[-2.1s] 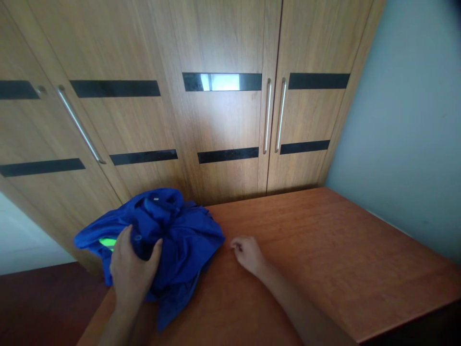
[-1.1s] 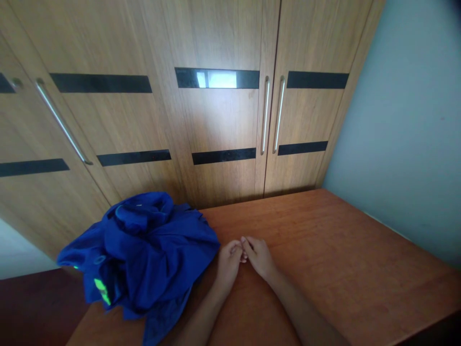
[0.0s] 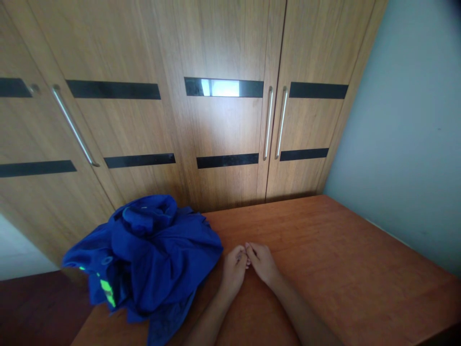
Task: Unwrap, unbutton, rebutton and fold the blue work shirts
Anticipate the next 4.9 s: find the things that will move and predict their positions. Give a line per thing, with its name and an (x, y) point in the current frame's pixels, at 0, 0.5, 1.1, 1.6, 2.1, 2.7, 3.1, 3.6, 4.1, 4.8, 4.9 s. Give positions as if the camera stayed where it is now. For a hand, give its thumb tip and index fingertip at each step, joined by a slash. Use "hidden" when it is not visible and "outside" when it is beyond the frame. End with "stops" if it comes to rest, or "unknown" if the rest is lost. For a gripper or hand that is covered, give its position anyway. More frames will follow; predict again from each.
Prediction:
left hand: (249, 251)/(250, 259) (249, 252)/(250, 259) (249, 252)/(250, 260) (249, 251)/(250, 260) (249, 252)/(250, 259) (248, 253)/(251, 259) (249, 253)/(251, 260) (248, 252)/(245, 243) (243, 259)/(230, 229) stops
right hand: (246, 244)/(246, 259) (246, 244)/(246, 260) (246, 244)/(246, 259) (246, 245)/(247, 260) (246, 245)/(247, 260) (247, 245)/(247, 259) (247, 245)/(248, 260) (248, 246)/(243, 244) (253, 251)/(256, 223) (254, 256)/(253, 226) (254, 256)/(252, 226)

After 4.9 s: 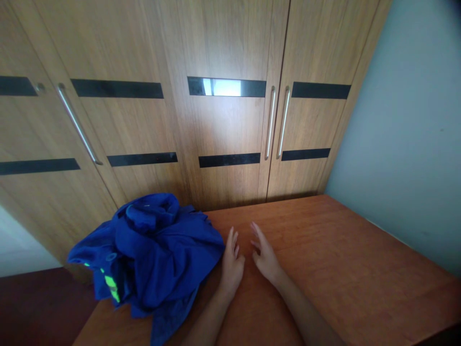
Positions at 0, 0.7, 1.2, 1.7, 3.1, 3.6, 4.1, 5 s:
blue work shirt with neon stripes: (150, 254) (150, 254) (150, 254) (150, 254) (161, 254) (167, 239) (279, 278) (260, 280)
left hand: (242, 259)/(233, 229) (248, 247)/(249, 247) (248, 250)/(250, 250) (248, 250)/(250, 250) (171, 233)/(165, 221) (148, 207)/(141, 192) (233, 208)/(227, 181) (232, 238)/(232, 237)
right hand: (255, 254)/(254, 225) (247, 244)/(246, 246) (248, 246)/(247, 248) (248, 246)/(247, 249) (248, 245)/(245, 249) (250, 236)/(247, 232) (268, 190)/(259, 186) (302, 187)/(297, 180)

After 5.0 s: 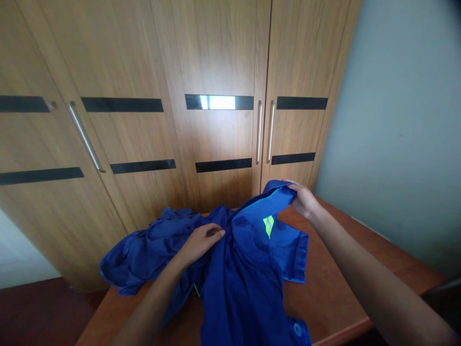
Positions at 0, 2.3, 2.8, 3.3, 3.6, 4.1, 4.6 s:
blue work shirt with neon stripes: (249, 264) (237, 241) (235, 256) (237, 261) (240, 263) (245, 265) (248, 260)
left hand: (225, 232)/(226, 232) (231, 144)/(225, 140) (199, 221)/(200, 222) (212, 302)/(212, 280) (205, 259)/(207, 257) (206, 276)/(205, 259) (237, 290)/(240, 268)
right hand: (285, 187)/(282, 181) (243, 137)/(243, 137) (255, 211)/(253, 208) (272, 268)/(271, 251) (285, 246)/(278, 235) (300, 250)/(303, 250) (247, 261)/(249, 275)

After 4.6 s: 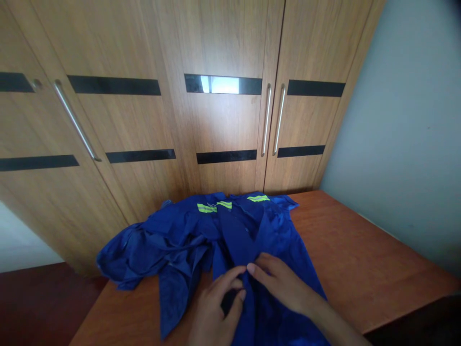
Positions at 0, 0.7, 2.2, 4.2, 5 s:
blue work shirt with neon stripes: (254, 261) (258, 257) (233, 267) (225, 271) (234, 265)
left hand: (241, 293)/(244, 269) (224, 273)/(223, 269) (186, 261)/(186, 276) (132, 291)/(135, 278) (248, 338)/(251, 310)
right hand: (252, 262)/(253, 276) (278, 236)/(276, 236) (246, 263)/(252, 275) (277, 300)/(254, 274) (276, 265)/(266, 261)

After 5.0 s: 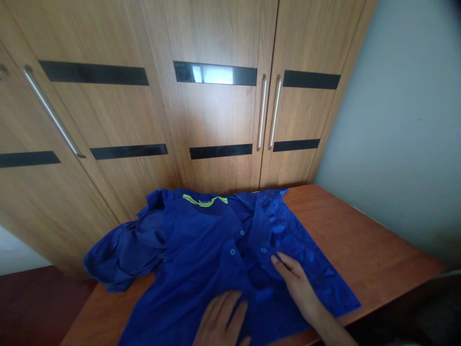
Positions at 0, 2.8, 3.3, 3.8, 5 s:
right hand: (273, 259)/(263, 255) (258, 293)/(252, 298) (258, 299)/(252, 301) (254, 293)/(253, 302) (261, 290)/(250, 289)

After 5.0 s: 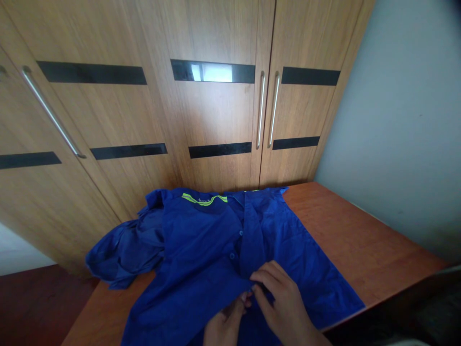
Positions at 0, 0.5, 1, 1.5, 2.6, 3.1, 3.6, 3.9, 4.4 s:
right hand: (259, 286)/(249, 285) (259, 277)/(262, 291) (247, 267)/(242, 245) (258, 263)/(254, 250) (255, 290)/(262, 307) (246, 271)/(243, 254) (257, 260)/(251, 245) (259, 268)/(254, 258) (256, 267)/(246, 265)

